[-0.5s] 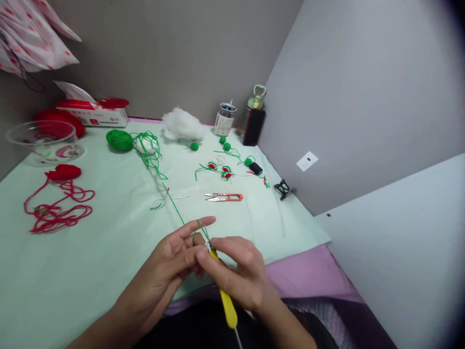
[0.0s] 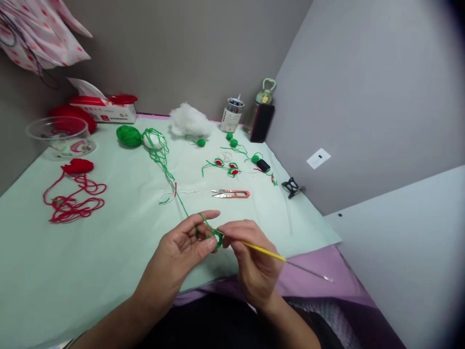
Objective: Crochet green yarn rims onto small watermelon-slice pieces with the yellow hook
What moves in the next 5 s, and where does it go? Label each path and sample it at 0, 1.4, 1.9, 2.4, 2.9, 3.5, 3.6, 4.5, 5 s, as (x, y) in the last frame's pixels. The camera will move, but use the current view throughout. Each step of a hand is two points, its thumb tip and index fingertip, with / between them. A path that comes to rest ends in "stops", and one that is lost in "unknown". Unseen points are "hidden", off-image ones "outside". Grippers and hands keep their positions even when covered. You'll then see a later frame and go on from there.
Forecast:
yellow crochet hook: (264, 252) (237, 293) (260, 258) (268, 225) (267, 223) (247, 223) (241, 216) (197, 168) (193, 165)
green-rimmed crochet piece: (217, 239) (211, 238) (218, 241) (209, 234) (210, 239) (207, 236) (205, 234) (182, 186) (180, 184)
orange thread snips: (231, 194) (231, 194) (231, 194) (231, 194) (231, 194) (231, 194) (231, 194) (227, 190) (198, 190)
left hand: (220, 233)/(218, 212) (218, 233)/(216, 204) (225, 237)/(222, 212) (212, 225)/(215, 214) (216, 233)/(223, 213) (210, 228)/(210, 229) (207, 222)/(206, 225) (182, 181)/(179, 180) (183, 178)/(178, 181)
right hand: (233, 239)/(222, 234) (218, 248)/(209, 242) (227, 238)/(216, 231) (247, 222)/(236, 224) (249, 222)/(239, 225) (220, 224)/(210, 226) (217, 218)/(208, 216) (230, 194)/(226, 196) (195, 187)/(196, 196)

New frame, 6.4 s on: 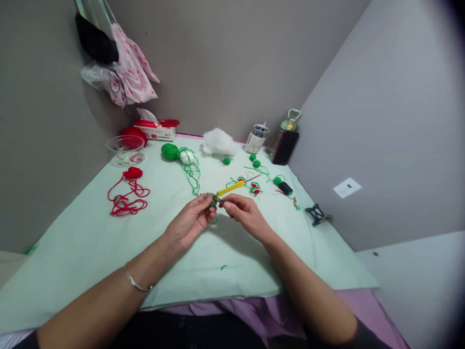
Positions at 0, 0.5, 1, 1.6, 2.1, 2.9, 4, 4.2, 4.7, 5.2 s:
yellow crochet hook: (231, 189) (232, 193) (228, 188) (227, 190) (260, 249) (257, 239) (279, 232) (268, 279) (272, 261) (287, 237)
green-rimmed crochet piece: (214, 202) (214, 203) (209, 197) (209, 198) (227, 245) (233, 241) (234, 245) (231, 243) (234, 241) (228, 241)
orange thread snips: (227, 205) (232, 205) (245, 213) stops
left hand: (217, 197)/(212, 197) (216, 197)/(212, 198) (209, 194)/(209, 193) (209, 194)/(209, 194) (232, 231)/(231, 238) (236, 235)/(233, 222) (234, 237)/(234, 225) (235, 238)/(233, 220) (241, 241)/(235, 216) (231, 234)/(234, 227)
right hand: (222, 202)/(219, 209) (229, 200)/(226, 212) (226, 265)/(223, 262) (276, 203)/(266, 192) (234, 237)/(228, 235) (236, 236)/(239, 234) (259, 231)/(249, 237) (242, 253)/(228, 245) (242, 242)/(236, 237) (267, 232)/(259, 234)

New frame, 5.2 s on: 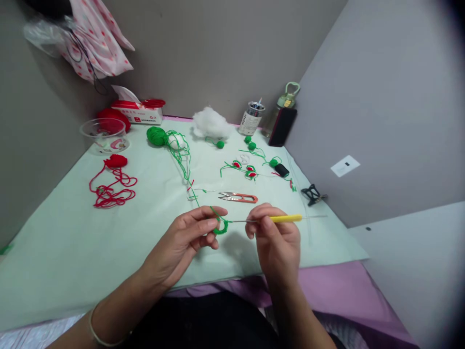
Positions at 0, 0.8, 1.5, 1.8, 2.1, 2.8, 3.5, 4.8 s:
yellow crochet hook: (284, 219) (256, 275) (263, 249) (182, 216) (152, 206) (137, 196) (191, 211) (270, 218)
green-rimmed crochet piece: (221, 227) (229, 230) (220, 237) (147, 227) (114, 220) (100, 211) (159, 218) (210, 218)
left hand: (224, 219)/(227, 212) (230, 222)/(234, 206) (226, 221)/(225, 208) (156, 206)/(151, 201) (121, 203)/(109, 198) (104, 195)/(95, 190) (165, 200)/(164, 202) (216, 211)/(216, 201)
right hand: (263, 215)/(254, 218) (235, 242)/(223, 234) (229, 234)/(217, 227) (203, 209)/(193, 207) (193, 181)/(189, 185) (209, 187)/(202, 191) (276, 168)/(272, 168) (254, 215)/(244, 212)

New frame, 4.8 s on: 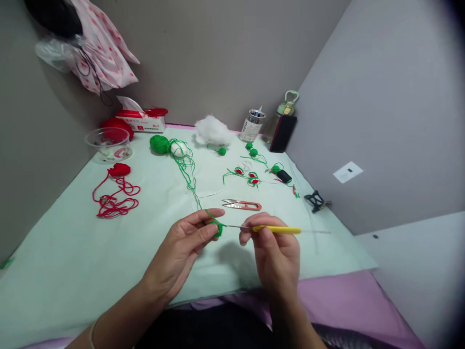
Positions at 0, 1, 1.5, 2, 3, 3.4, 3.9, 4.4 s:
yellow crochet hook: (279, 230) (270, 237) (284, 248) (283, 239) (272, 238) (280, 229) (276, 262) (271, 250)
green-rimmed crochet piece: (217, 230) (226, 237) (226, 239) (227, 238) (226, 237) (227, 242) (224, 235) (230, 239)
left hand: (223, 223)/(222, 211) (225, 228)/(229, 216) (226, 232)/(226, 217) (229, 233)/(227, 214) (231, 235)/(231, 218) (229, 233)/(231, 220) (226, 231)/(229, 214) (234, 235)/(229, 210)
right hand: (261, 226)/(251, 224) (244, 234)/(237, 231) (251, 241)/(238, 238) (254, 236)/(241, 235) (244, 233)/(237, 231) (259, 232)/(250, 236) (241, 245)/(230, 239) (237, 240)/(228, 232)

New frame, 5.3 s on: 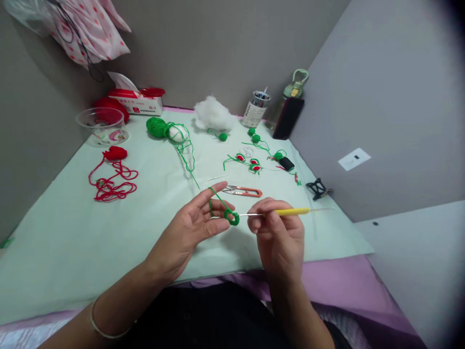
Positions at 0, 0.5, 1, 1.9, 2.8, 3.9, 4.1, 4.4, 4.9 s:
yellow crochet hook: (291, 212) (288, 209) (276, 221) (285, 223) (272, 209) (268, 253) (292, 215) (281, 216) (284, 216)
green-rimmed crochet piece: (232, 218) (224, 226) (232, 227) (223, 224) (235, 229) (232, 227) (223, 218) (233, 228) (234, 231)
left hand: (233, 218)/(228, 183) (231, 219)/(233, 193) (236, 222)/(233, 195) (228, 217)/(226, 213) (235, 221)/(233, 199) (234, 217)/(232, 195) (227, 210)/(231, 199) (235, 223)/(235, 204) (234, 224)/(239, 202)
right hand: (268, 209)/(259, 211) (267, 211)/(260, 213) (249, 218)/(239, 216) (256, 216)/(248, 214) (257, 211)/(252, 216) (240, 225)/(231, 218) (264, 212)/(255, 211) (253, 216)/(244, 218) unknown

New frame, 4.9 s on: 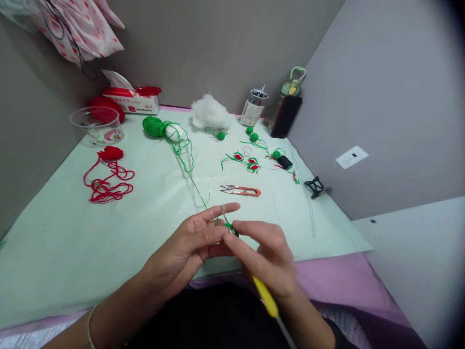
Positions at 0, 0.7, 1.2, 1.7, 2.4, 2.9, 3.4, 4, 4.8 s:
yellow crochet hook: (282, 217) (286, 217) (279, 229) (280, 222) (288, 255) (264, 288) (264, 290) (279, 257) (287, 239)
green-rimmed crochet piece: (232, 232) (221, 222) (225, 226) (229, 228) (225, 225) (219, 221) (221, 220) (225, 220) (223, 224)
left hand: (232, 225)/(237, 202) (222, 213)/(228, 199) (232, 224)/(231, 205) (231, 224)/(228, 206) (228, 222)/(227, 209) (221, 219)/(226, 211) (221, 218)/(227, 205) (226, 214)/(221, 194) (227, 221)/(229, 196)

